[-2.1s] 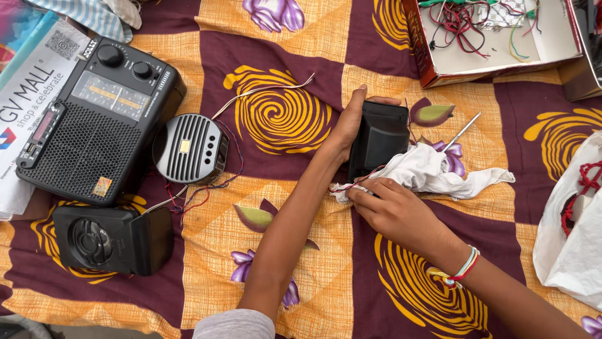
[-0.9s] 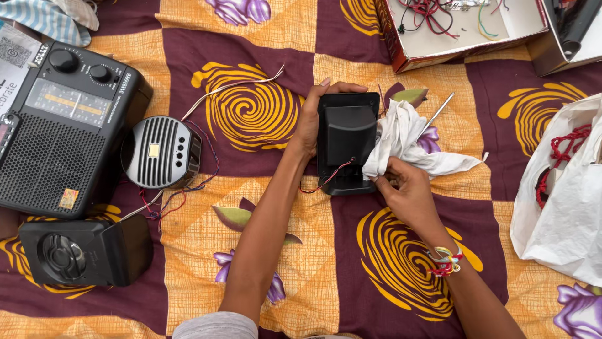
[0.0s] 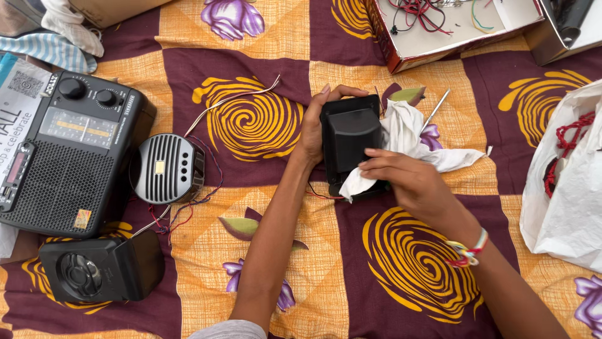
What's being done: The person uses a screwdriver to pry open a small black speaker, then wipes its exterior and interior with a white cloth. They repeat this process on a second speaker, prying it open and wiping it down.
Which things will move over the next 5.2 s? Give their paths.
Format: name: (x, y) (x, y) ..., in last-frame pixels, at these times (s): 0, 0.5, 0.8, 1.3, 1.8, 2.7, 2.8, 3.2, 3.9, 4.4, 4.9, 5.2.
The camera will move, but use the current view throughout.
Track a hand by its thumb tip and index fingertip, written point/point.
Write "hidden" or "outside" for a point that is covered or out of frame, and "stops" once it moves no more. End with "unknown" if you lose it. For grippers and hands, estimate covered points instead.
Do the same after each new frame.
small black speaker with red wire: (353, 143) (317, 127) (342, 138) (349, 139) (351, 142) (358, 153) (357, 151) (357, 150) (356, 148) stops
white cloth: (409, 143) (474, 170) stops
green-handled screwdriver: (425, 124) (425, 124) (417, 130) (458, 167) (457, 168) (451, 141) (456, 135) (463, 136) (545, 167) outside outside hidden
left hand: (329, 85)/(365, 95) (273, 73)/(316, 68) (307, 79)/(354, 82) (338, 97)/(364, 85) (344, 108)/(369, 83) (357, 124)/(380, 101) (356, 122)/(378, 100) (354, 119)/(377, 97) (351, 117)/(373, 96) stops
right hand: (398, 180)/(373, 173) (417, 157)/(440, 134) (398, 150)/(397, 140) (433, 187)/(428, 145) (421, 193)/(411, 150) (464, 172)/(423, 132) (462, 170)/(420, 128) (460, 167)/(436, 120) (486, 177)/(464, 134) (477, 142)/(504, 133) (483, 137)/(519, 115) (481, 141)/(524, 106)

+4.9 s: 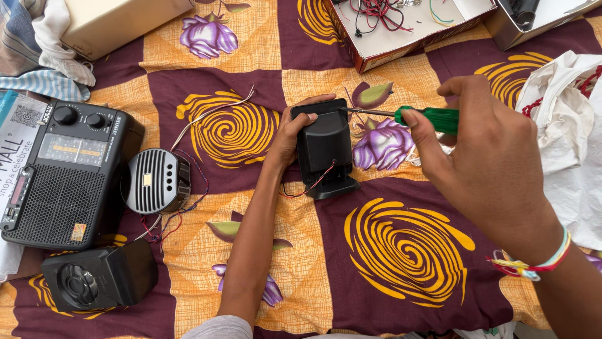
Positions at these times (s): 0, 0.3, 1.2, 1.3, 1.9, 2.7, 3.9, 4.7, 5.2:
green-handled screwdriver: (410, 116) (399, 114) (408, 110) (404, 109) (399, 105) (410, 115) (405, 117) (405, 120) (391, 135)
right hand: (417, 123)/(446, 99) (404, 125)/(431, 89) (414, 104)/(441, 69) (411, 109)/(446, 66) (406, 95)/(444, 89) (424, 104)/(464, 89) (418, 124)/(440, 107) (418, 131)/(442, 119) (404, 152)/(420, 140)

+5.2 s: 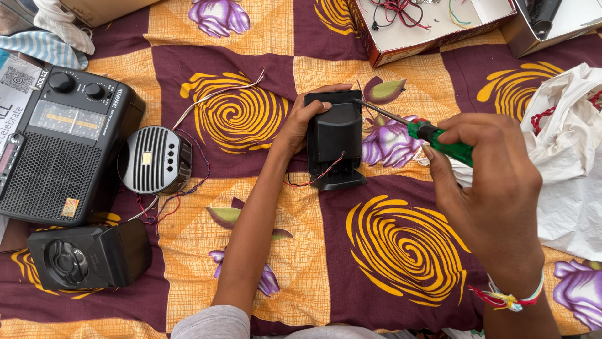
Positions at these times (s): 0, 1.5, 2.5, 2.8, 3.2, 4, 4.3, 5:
green-handled screwdriver: (420, 130) (426, 110) (468, 151) (458, 158) (464, 179) (458, 199) (475, 202) (501, 171)
right hand: (431, 149)/(453, 137) (445, 106)/(476, 100) (507, 163)/(525, 163) (493, 172)/(509, 170) (501, 191)/(516, 190) (496, 213)/(510, 209) (520, 219)/(533, 220) (540, 192)/(545, 198)

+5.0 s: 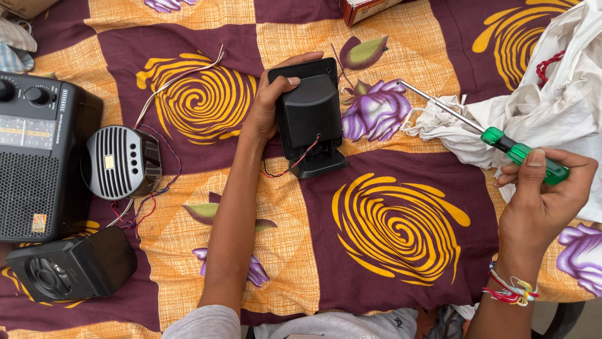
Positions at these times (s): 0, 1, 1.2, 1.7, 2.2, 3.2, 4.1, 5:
small black speaker with red wire: (309, 116) (310, 117) (310, 118) (308, 119) (307, 121) (314, 126) (317, 126) (319, 128)
green-handled screwdriver: (491, 136) (481, 163) (471, 171) (484, 172) (438, 176) (383, 155) (382, 148) (369, 116)
left hand: (294, 83)/(319, 55) (295, 85)/(320, 56) (296, 85)/(321, 58) (295, 86)/(320, 59) (293, 87)/(318, 61) (284, 69)/(332, 66) (289, 71)/(336, 67) (295, 67)/(332, 73)
right hand: (534, 156)/(540, 162) (506, 199)/(509, 196) (496, 211)/(496, 194) (506, 211)/(493, 195) (452, 215)/(443, 199) (404, 191)/(447, 180) (404, 174)/(444, 171) (393, 139)/(425, 128)

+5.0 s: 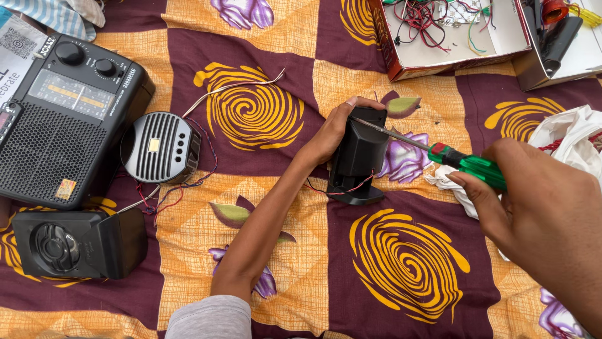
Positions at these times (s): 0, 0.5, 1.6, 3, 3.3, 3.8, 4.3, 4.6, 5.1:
green-handled screwdriver: (438, 153) (450, 160) (460, 134) (462, 128) (457, 132) (456, 122) (452, 127) (460, 122) (456, 124)
right hand: (459, 176)/(491, 172) (464, 160)/(491, 152) (511, 157)/(563, 142) (519, 144)/(568, 122) (522, 153)/(558, 136) (529, 151)/(576, 123) (523, 148)/(553, 135) (534, 134)/(570, 125) (524, 128)/(574, 129)

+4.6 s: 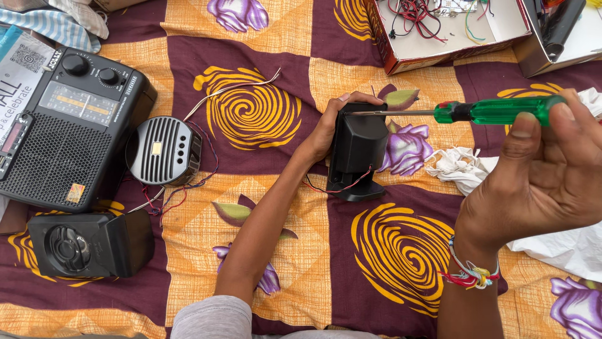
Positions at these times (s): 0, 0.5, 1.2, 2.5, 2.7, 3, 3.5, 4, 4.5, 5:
green-handled screwdriver: (448, 112) (443, 114) (453, 118) (471, 135) (462, 134) (460, 135) (452, 142) (446, 143) (430, 146) (444, 140)
right hand: (520, 120)/(555, 109) (509, 115)/(558, 113) (520, 125)/(562, 120) (524, 141)/(537, 141) (513, 140)/(531, 138) (509, 143)/(526, 144) (495, 155)/(512, 157) (487, 162)/(505, 168) (460, 161)/(493, 162) (489, 156)/(505, 156)

